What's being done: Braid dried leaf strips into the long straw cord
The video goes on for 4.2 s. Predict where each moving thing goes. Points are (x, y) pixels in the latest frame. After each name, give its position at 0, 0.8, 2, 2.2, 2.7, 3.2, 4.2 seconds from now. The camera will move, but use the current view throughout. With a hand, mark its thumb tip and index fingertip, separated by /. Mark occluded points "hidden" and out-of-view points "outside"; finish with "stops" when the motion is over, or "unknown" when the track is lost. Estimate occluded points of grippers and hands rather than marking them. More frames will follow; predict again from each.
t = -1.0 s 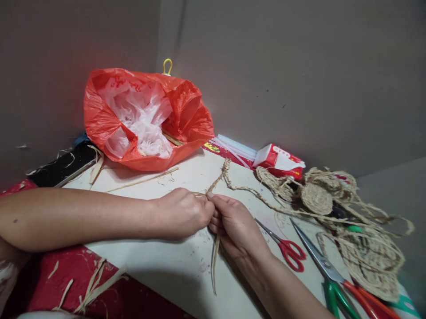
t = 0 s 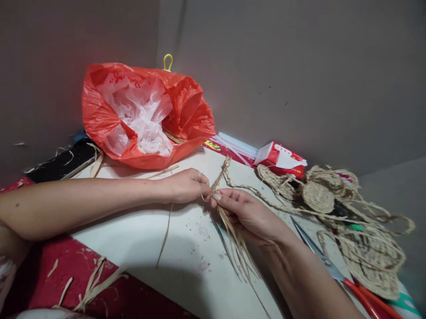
left hand: (212, 194)/(209, 204) (215, 196)/(206, 202) (224, 198)/(217, 208) (216, 200)/(214, 207) (208, 203)/(203, 212) (216, 211)/(205, 221) (211, 203)/(204, 208)
right hand: (212, 194)/(215, 207) (207, 198)/(207, 214) (212, 190)/(215, 211) (212, 194)/(228, 213) (206, 192)/(221, 213) (209, 190)/(214, 205) (208, 205)/(211, 219)

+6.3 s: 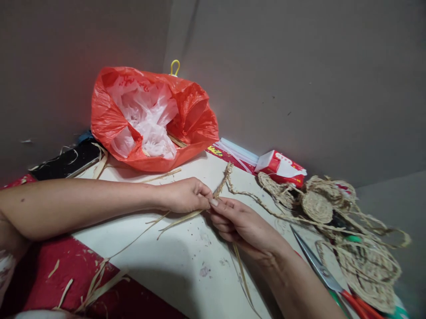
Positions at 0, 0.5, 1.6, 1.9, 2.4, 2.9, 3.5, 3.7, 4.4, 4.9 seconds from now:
braided straw cord with loose strands: (217, 192) (216, 192) (214, 191) (211, 192) (213, 197) (215, 199) (219, 198) (221, 196) (226, 195) (227, 195)
left hand: (213, 207)/(212, 215) (210, 207)/(209, 214) (211, 187)/(214, 189) (207, 200)/(205, 211) (210, 208)/(202, 215) (213, 210)/(205, 217) (224, 204)/(210, 215) (225, 203)/(210, 212) (235, 211)/(219, 220) (221, 201)/(206, 207)
right hand: (209, 199)/(218, 214) (211, 200)/(225, 218) (211, 196)/(214, 211) (205, 199)/(206, 211) (207, 210)/(205, 220) (211, 212)/(211, 231) (201, 232)/(195, 235) (179, 305)/(190, 318) (216, 198)/(219, 220) (221, 198)/(229, 220)

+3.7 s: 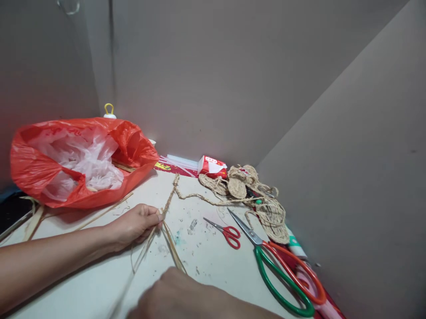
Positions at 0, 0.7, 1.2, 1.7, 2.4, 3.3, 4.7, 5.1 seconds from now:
braided straw cord with loose strands: (165, 210) (167, 208) (169, 207) stops
long dried leaf strip: (103, 213) (103, 213) (103, 213) (103, 213) (110, 210) (102, 221) (157, 222) (158, 222)
left hand: (169, 215)/(161, 227) (172, 219)/(167, 231) (163, 214)/(155, 224) (132, 202)/(119, 210) (100, 218)/(92, 224) (94, 233)/(98, 234) (155, 223)/(155, 226) (164, 217)/(155, 223)
right hand: outside (161, 213)/(169, 231) (164, 212)/(175, 227) stops

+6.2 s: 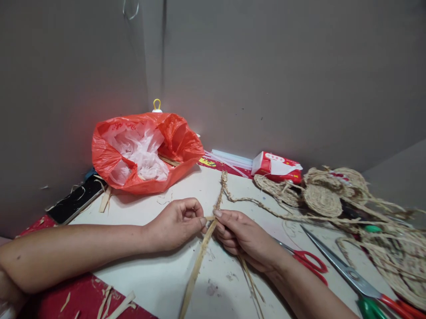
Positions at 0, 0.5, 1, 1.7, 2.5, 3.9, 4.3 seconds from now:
left hand: (210, 222)/(202, 223) (211, 221)/(203, 222) (208, 219)/(207, 215) (209, 216)/(206, 223) (209, 232)/(213, 224) (221, 227)/(209, 231) (216, 225)/(206, 231)
right hand: (212, 209)/(224, 231) (211, 210)/(223, 232) (212, 210)/(222, 232) (206, 210)/(213, 233) (207, 216)/(217, 237) (210, 229)/(213, 240) (216, 228)/(225, 245)

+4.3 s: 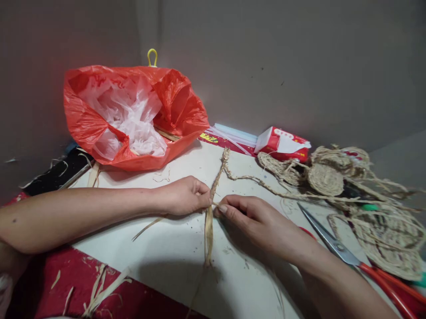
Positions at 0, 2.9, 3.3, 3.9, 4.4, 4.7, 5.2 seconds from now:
braided straw cord with loose strands: (213, 190) (204, 183) (211, 183) (209, 185) (209, 189) (209, 186) (206, 190)
right hand: (216, 207)/(224, 223) (196, 189)/(208, 213) (208, 192)/(218, 210) (203, 193)/(210, 212) (202, 195)/(204, 211) (203, 194)/(206, 209) (201, 201)/(203, 215)

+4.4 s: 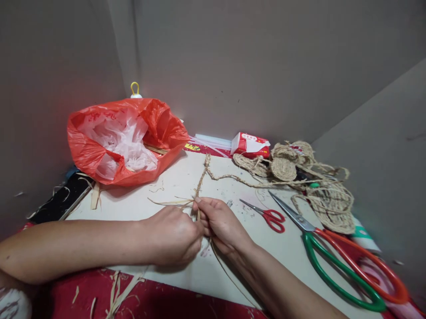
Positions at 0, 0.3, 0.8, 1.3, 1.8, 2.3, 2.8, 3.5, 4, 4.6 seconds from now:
left hand: (196, 230)/(193, 232) (193, 189)/(196, 191) (195, 200)/(195, 212) (200, 202)/(192, 209) (197, 203)/(192, 211) (202, 204)/(194, 208) (205, 205)/(193, 207) (207, 200)/(198, 209) (203, 201)/(197, 208) (201, 201)/(198, 207)
right hand: (193, 197)/(197, 210) (194, 196)/(199, 208) (193, 202)/(197, 214) (194, 206)/(198, 219) (194, 204)/(196, 219) (192, 214)/(193, 225) (178, 302)/(191, 317) (197, 198)/(210, 216) (195, 209)/(204, 217) (198, 198)/(212, 210)

